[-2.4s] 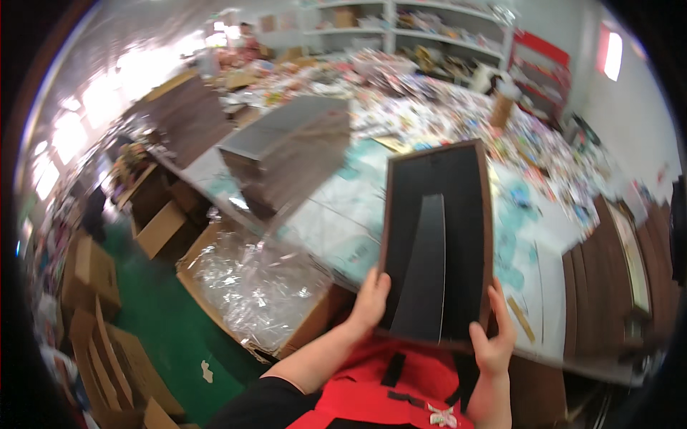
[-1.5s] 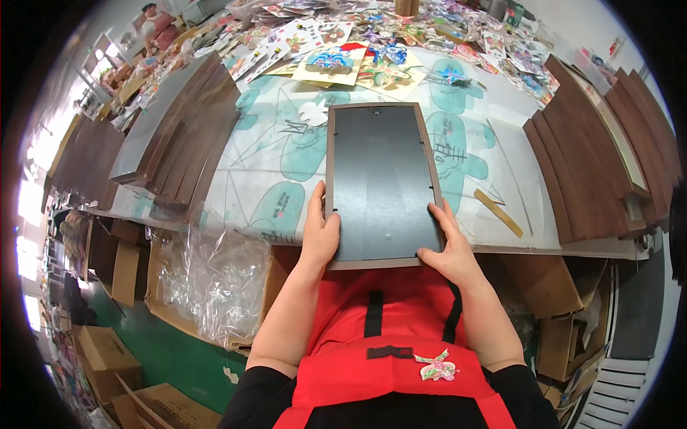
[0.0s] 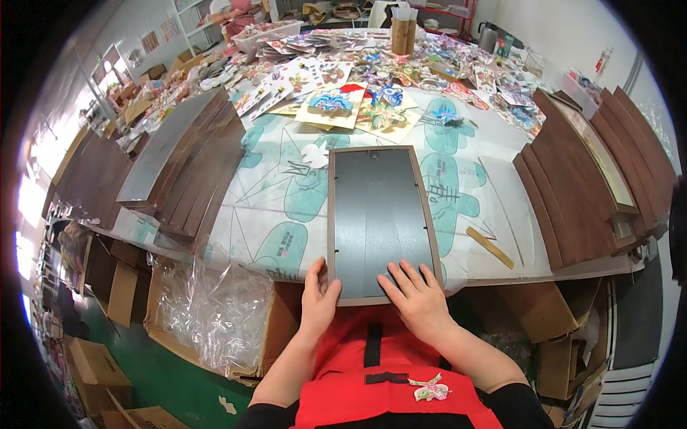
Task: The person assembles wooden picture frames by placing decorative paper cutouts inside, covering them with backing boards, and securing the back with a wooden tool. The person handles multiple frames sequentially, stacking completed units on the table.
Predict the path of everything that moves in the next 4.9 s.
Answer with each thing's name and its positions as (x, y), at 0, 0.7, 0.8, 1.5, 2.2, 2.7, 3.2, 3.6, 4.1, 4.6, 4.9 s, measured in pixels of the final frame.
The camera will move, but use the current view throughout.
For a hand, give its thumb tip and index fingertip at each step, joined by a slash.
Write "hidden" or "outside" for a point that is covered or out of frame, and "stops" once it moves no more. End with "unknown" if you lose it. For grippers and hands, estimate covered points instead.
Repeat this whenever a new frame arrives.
wooden frame with blue fish artwork: (381, 222) (381, 227) (383, 228) (375, 232) (380, 232) (391, 215) (394, 179) (384, 179) (401, 167) (380, 165) (480, 138)
left hand: (337, 282)/(322, 259) (330, 203)/(328, 186) (335, 171)/(331, 154) (349, 164)/(346, 160) (347, 166)/(346, 161) (289, 208)/(285, 193) (370, 224)/(354, 205) (331, 185)/(269, 150) (419, 298)/(441, 277) (445, 257)/(449, 204) (412, 291)/(429, 272)
right hand: (401, 297)/(385, 276) (413, 301)/(397, 284) (412, 302)/(396, 284) (410, 303)/(396, 287) (414, 301)/(399, 286) (415, 301)/(419, 263) (471, 274)/(455, 240) (455, 291)/(440, 251) (481, 278)/(458, 238) (455, 277)/(444, 233) (556, 243)/(536, 212)

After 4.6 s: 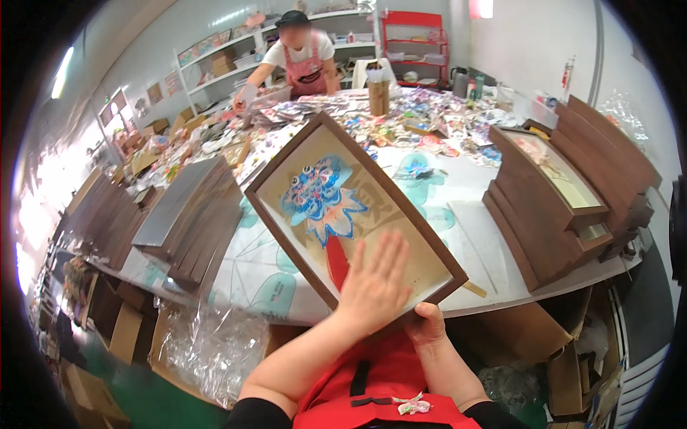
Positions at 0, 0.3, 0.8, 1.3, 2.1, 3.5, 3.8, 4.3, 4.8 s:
wooden frame with blue fish artwork: (352, 220) (428, 186) (559, 149) (559, 154) (568, 166) stops
empty wooden frame with black backing: (179, 204) (179, 204) (179, 204) (179, 204) (179, 204) (179, 204) (179, 204) (183, 199) (202, 216)
clear plastic wrap: hidden hidden hidden hidden hidden hidden hidden (183, 198) (203, 215)
left hand: (408, 290)/(403, 244) (381, 320)/(391, 301) (319, 291)/(319, 272) (322, 298)/(324, 284) (454, 220)/(439, 201) (514, 260)/(512, 234) (314, 266)/(298, 239) (187, 251)/(176, 228) (196, 255)/(191, 245)
right hand: (419, 306)/(410, 271) (506, 261)/(491, 240) (610, 178)/(599, 180) (610, 180)/(611, 183) (590, 248)/(600, 233) (582, 265)/(596, 261) (528, 304)/(536, 296) (494, 299)/(499, 290) (474, 310)/(474, 301)

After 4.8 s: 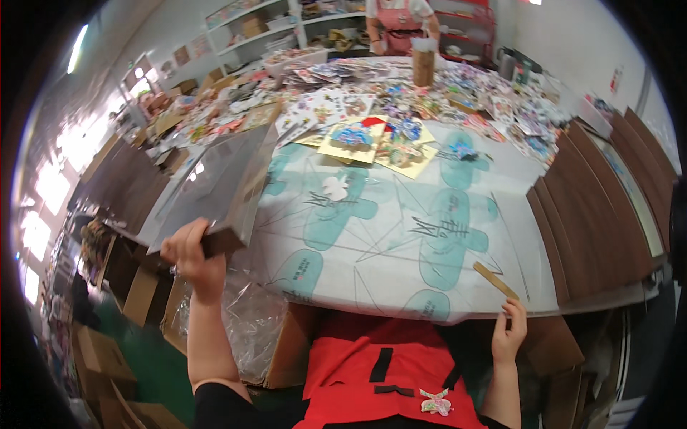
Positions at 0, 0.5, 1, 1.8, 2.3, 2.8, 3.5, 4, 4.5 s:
empty wooden frame with black backing: (220, 188) (390, 258) (396, 259) (389, 253) (389, 252) (390, 253) (397, 247) (392, 252) (392, 252)
flat wooden stick tool: (496, 281) (490, 276) (506, 263) (498, 269) stops
long thin metal blade: (513, 245) (513, 245) (513, 245) (550, 223) (475, 246) (476, 267) (543, 237) hidden hidden
clear plastic wrap: (220, 188) (390, 258) (397, 259) (388, 253) (385, 253) (385, 253) (388, 262) (382, 268) (382, 268)
left hand: (211, 232)/(204, 223) (328, 301)/(324, 296) (327, 294)/(327, 276) (350, 312)/(352, 288) (354, 310)/(352, 286) (354, 311)/(353, 287) (361, 307)/(361, 282) (132, 249)/(111, 254) (231, 253)/(228, 238)
right hand: (504, 316)/(505, 307) (500, 292)/(507, 282) (514, 274)/(515, 272) (510, 243)/(497, 248) (395, 278)/(390, 284) (388, 285)/(388, 289) (493, 257)/(490, 259) (538, 265)/(540, 255) (518, 259)/(521, 247)

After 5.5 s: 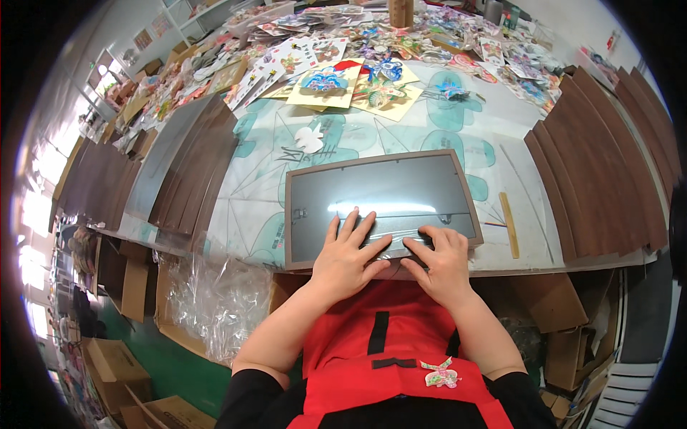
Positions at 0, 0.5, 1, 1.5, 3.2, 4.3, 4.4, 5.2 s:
clear plastic wrap: (389, 234) (388, 232) (390, 231) (380, 222) (275, 250) (291, 269) (290, 269) (285, 271)
left hand: (384, 262)/(386, 240) (388, 263)/(390, 234) (394, 267)/(387, 228) (399, 272)/(388, 228) (251, 270)/(242, 248) (321, 289)/(330, 278) (321, 288)/(330, 278) (330, 289)/(337, 277)
right hand: (406, 262)/(413, 244) (405, 263)/(408, 246) (406, 259)/(410, 242) (438, 229)/(445, 217) (462, 221)/(465, 201) (391, 274)/(389, 270) (391, 274)/(389, 270) (366, 281)/(361, 274)

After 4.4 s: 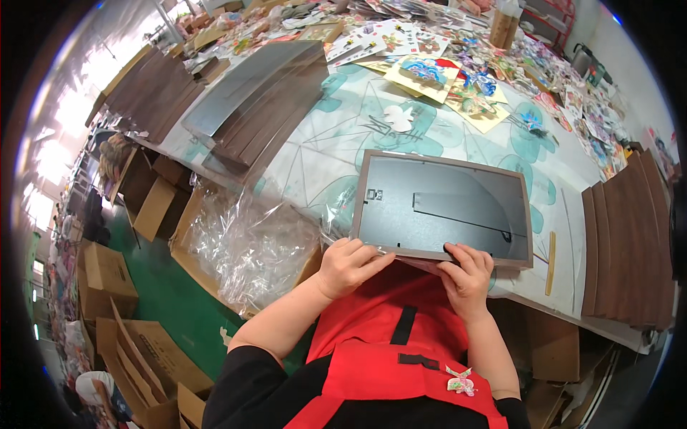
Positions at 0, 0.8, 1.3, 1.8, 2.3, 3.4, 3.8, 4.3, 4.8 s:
empty wooden frame with black backing: (443, 209) (440, 209) (440, 209) (439, 211) (438, 215) (467, 194) (448, 219) (461, 227) (559, 195)
clear plastic wrap: (349, 234) (341, 234) (342, 237) (340, 240) (331, 227) (396, 209) (344, 175) (344, 153) (455, 244)
left hand: (375, 262)/(390, 255) (382, 266)/(395, 256) (382, 260)/(383, 257) (389, 254)/(354, 237) (351, 244)/(344, 219) (400, 207)/(407, 198) (385, 183)/(373, 161) (392, 149)/(395, 138) (448, 228)/(451, 190)
right hand: (442, 271)/(443, 266) (418, 269)/(417, 261) (421, 270)/(417, 263) (413, 278)/(409, 265) (415, 279)/(411, 269) (483, 279)/(514, 249) (453, 303)/(475, 279) (481, 313)/(516, 284) (563, 274)/(591, 251)

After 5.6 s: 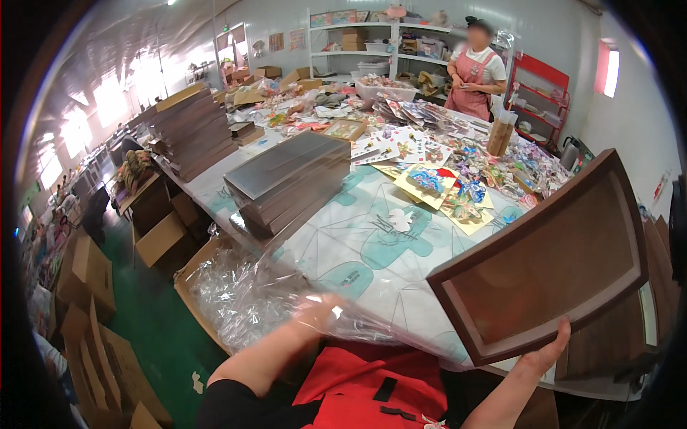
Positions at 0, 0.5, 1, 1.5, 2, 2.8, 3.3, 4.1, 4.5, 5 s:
empty wooden frame with black backing: (547, 263) (488, 257) (444, 292) (435, 301) (435, 302) (431, 301) (440, 298) (440, 295) stops
flat wooden stick tool: (520, 339) (520, 339) (520, 339) (520, 339) (520, 339) (522, 334) (528, 334) (414, 313) (413, 314) (416, 309)
clear plastic wrap: (343, 316) (273, 300) (258, 315) (253, 306) (251, 304) (258, 297) stops
left hand: (341, 315)/(339, 304) (272, 320)/(270, 307) (298, 351)/(300, 346) (256, 309)/(252, 300) (295, 355)/(297, 345) (307, 300)/(308, 287) (397, 323)/(399, 311) (392, 320)/(400, 298) (394, 320)/(399, 302) (389, 309)/(390, 287)
right hand: (565, 321)/(562, 307) (501, 315)/(523, 301) (443, 337)/(447, 316) (433, 338)/(434, 324) (420, 345)/(425, 322) (517, 351)/(523, 343) (526, 346)/(529, 344) (427, 315)/(438, 321) (422, 320)/(437, 321) (435, 322)/(431, 316)

